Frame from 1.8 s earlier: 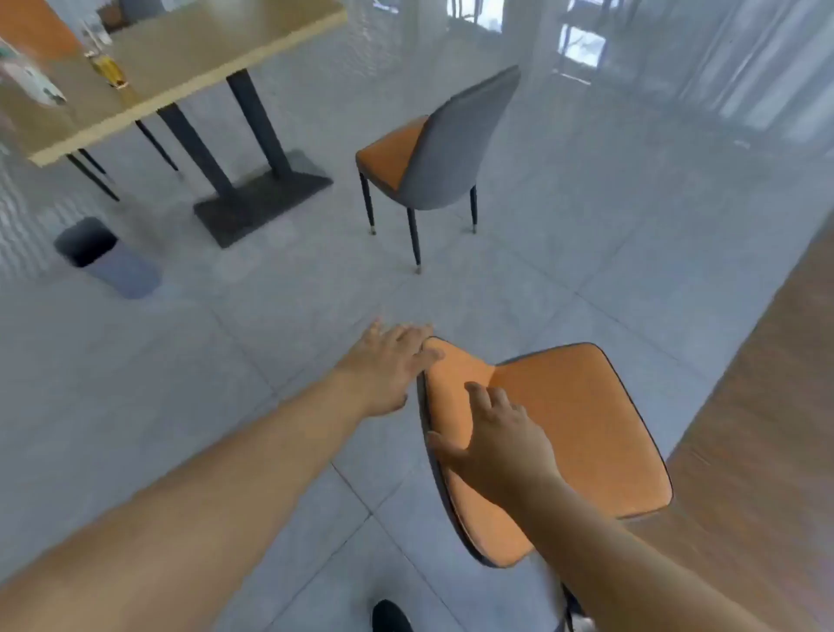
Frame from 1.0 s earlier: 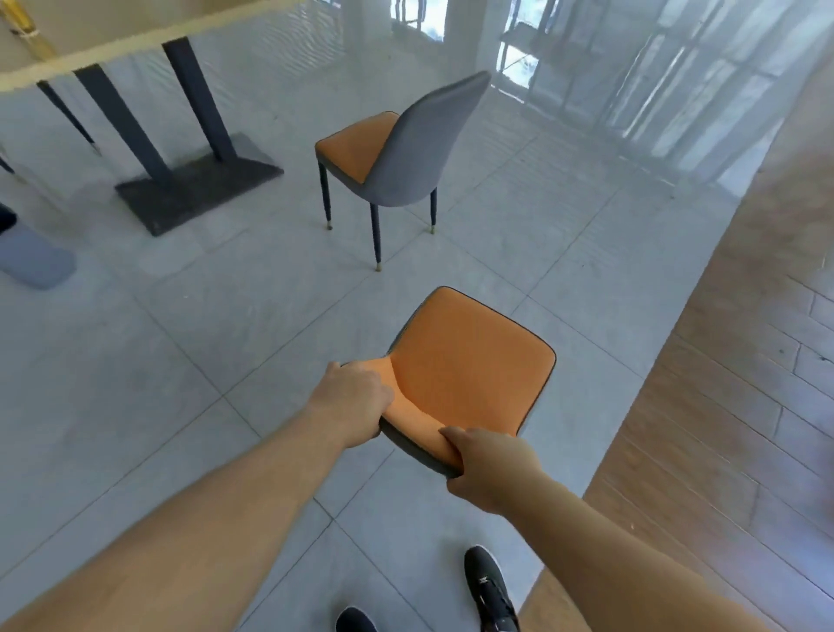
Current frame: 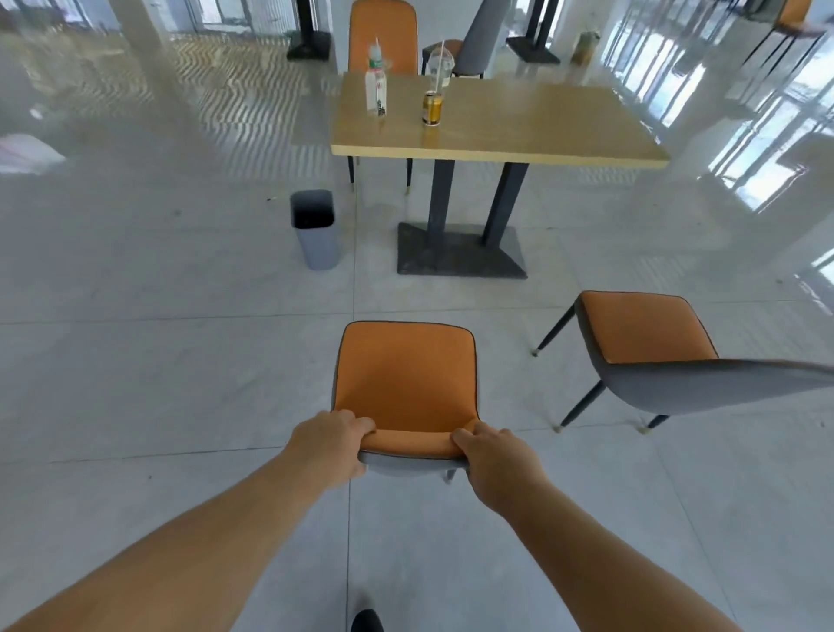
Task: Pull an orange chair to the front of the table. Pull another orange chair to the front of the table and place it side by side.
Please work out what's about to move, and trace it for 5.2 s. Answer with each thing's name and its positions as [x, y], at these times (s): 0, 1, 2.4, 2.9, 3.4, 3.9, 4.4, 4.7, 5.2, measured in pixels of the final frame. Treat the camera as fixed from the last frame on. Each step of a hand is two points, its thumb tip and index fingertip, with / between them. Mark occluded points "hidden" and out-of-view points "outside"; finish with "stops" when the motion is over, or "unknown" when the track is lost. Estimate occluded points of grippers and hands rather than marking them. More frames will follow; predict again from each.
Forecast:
orange chair with gray back: [407, 397] [432, 217] [432, 237] stops
orange chair with gray back: [665, 358] [665, 358] [665, 358] [665, 358] [648, 358] [625, 350] [567, 299] [545, 270] [544, 262]
left hand: [368, 460]/[373, 434] [414, 215]/[416, 204] [808, 318]/[794, 270] outside [812, 384]/[795, 359] [761, 352]/[747, 340] [648, 272]/[644, 265] [612, 233]/[608, 227] [570, 210]/[563, 200]
right hand: [468, 454]/[457, 445] [475, 207]/[470, 204] outside outside outside [819, 349]/[796, 340] [700, 270]/[683, 262] [659, 228]/[646, 222] [644, 214]/[636, 210]

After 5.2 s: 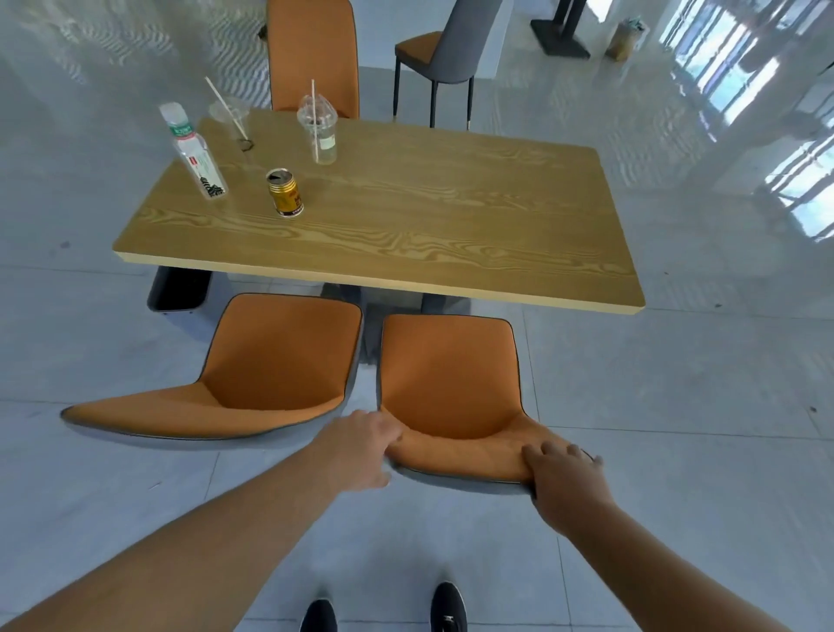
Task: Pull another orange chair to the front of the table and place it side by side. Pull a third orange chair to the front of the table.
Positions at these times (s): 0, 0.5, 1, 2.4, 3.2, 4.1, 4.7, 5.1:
orange chair with gray back: [456, 404] [437, 402] [429, 404] hidden hidden hidden hidden hidden
left hand: [392, 474]/[398, 435] [224, 476]/[225, 454] [245, 469]/[239, 450] outside outside outside outside outside
right hand: [534, 484]/[528, 462] [405, 473]/[408, 470] [387, 482]/[393, 474] outside outside outside outside outside

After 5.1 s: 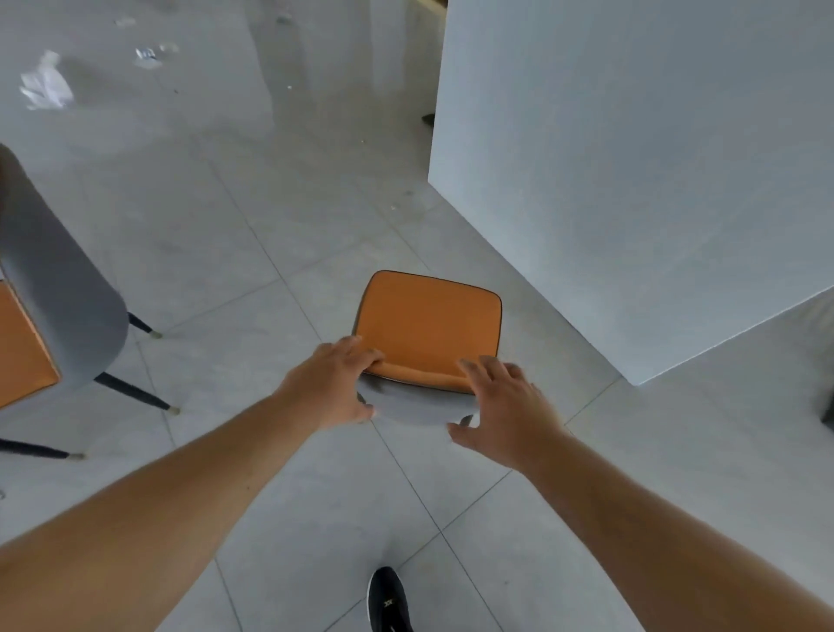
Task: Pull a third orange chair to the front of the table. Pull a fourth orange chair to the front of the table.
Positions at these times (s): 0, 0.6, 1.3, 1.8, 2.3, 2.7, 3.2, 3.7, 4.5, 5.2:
orange chair with gray back: [424, 349] [389, 364] [177, 573] outside outside outside outside stops
orange chair with gray back: [50, 306] [50, 306] [50, 306] [50, 306] [50, 306] [50, 306] [50, 306] [50, 306] outside outside
left hand: [375, 411]/[380, 354] [367, 441]/[364, 430] outside outside outside outside outside outside outside outside
right hand: [446, 426]/[461, 362] [457, 416]/[443, 396] [229, 603]/[190, 608] outside outside outside outside outside outside outside

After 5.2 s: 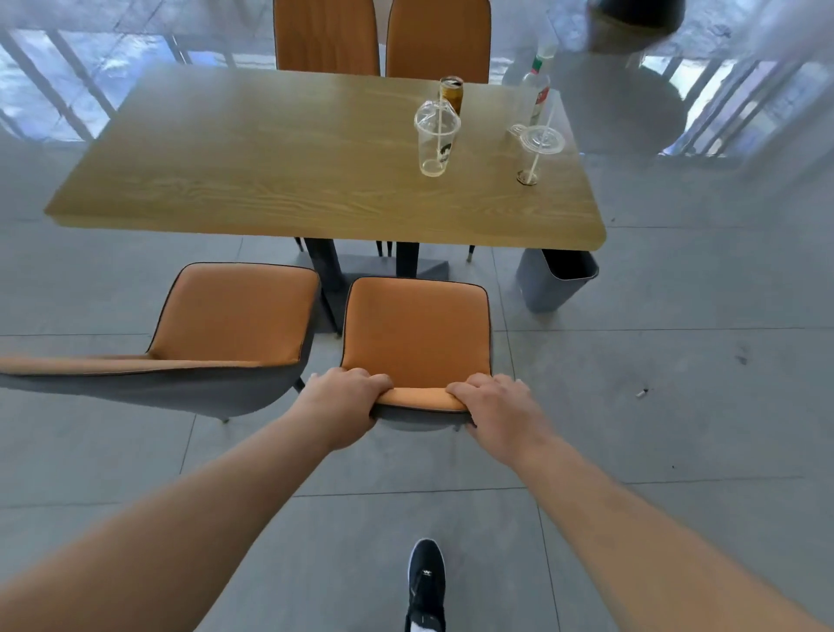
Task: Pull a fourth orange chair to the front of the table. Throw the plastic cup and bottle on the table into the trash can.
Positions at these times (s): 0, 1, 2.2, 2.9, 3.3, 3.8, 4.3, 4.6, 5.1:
orange chair with gray back: [215, 341] [197, 333] [341, 265] stops
orange chair with gray back: [417, 354] [415, 345] [499, 283] stops
flat-lid plastic cup with straw: [537, 155] [537, 155] [537, 155] [537, 155] [537, 155] [537, 155] [537, 155] [537, 155] [570, 140]
clear plastic bottle with white cap: [532, 95] [532, 95] [532, 95] [532, 95] [532, 95] [532, 95] [532, 95] [532, 95] [525, 133]
left hand: [374, 408]/[390, 398] [168, 384]/[157, 380] [469, 240]/[456, 150] outside [832, 33]/outside outside [652, 83]/[604, 88] [586, 109]/[535, 120] [591, 132]/[563, 125]
right hand: [470, 414]/[448, 389] [341, 393]/[341, 386] [539, 242]/[596, 169] outside outside outside [665, 37]/[626, 3] [584, 60]/[555, 19] [587, 65]/[574, 51]

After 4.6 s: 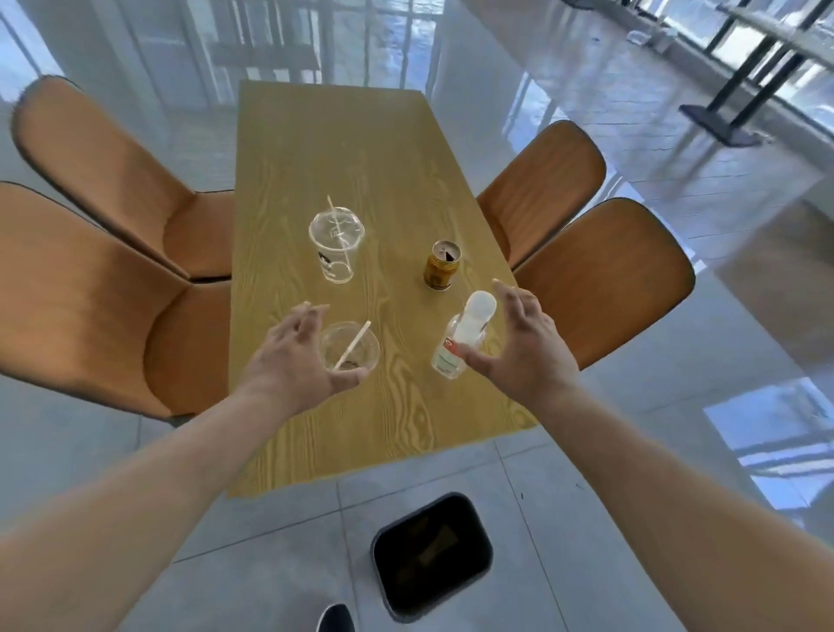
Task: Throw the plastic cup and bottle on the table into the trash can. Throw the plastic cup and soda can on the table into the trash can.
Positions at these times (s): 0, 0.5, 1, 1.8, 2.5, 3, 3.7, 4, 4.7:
flat-lid plastic cup with straw: [349, 352] [389, 401] [461, 554] [519, 614] hidden hidden hidden hidden hidden
clear plastic bottle with white cap: [461, 337] [453, 371] [473, 501] [389, 554] stops
dome-lid plastic cup with straw: [336, 244] [336, 244] [336, 244] [336, 244] [336, 244] [341, 239] [401, 385] [441, 503] [450, 563]
gold soda can: [443, 265] [443, 265] [443, 265] [443, 265] [443, 265] [438, 260] [484, 391] [531, 493] outside
left hand: [368, 371]/[322, 304] [415, 432]/[386, 372] [497, 593]/[447, 514] [498, 569]/[445, 493] [372, 290]/[307, 234] [365, 247]/[327, 199] [440, 414]/[395, 365] [494, 547]/[440, 488] [511, 627]/[445, 551]
right hand: [457, 347]/[499, 282] [486, 370]/[488, 338] [537, 543]/[531, 499] [550, 516]/[540, 461] [462, 294]/[479, 243] [426, 264]/[444, 224] [481, 408]/[477, 350] [527, 513]/[510, 442] [546, 555]/[532, 471]

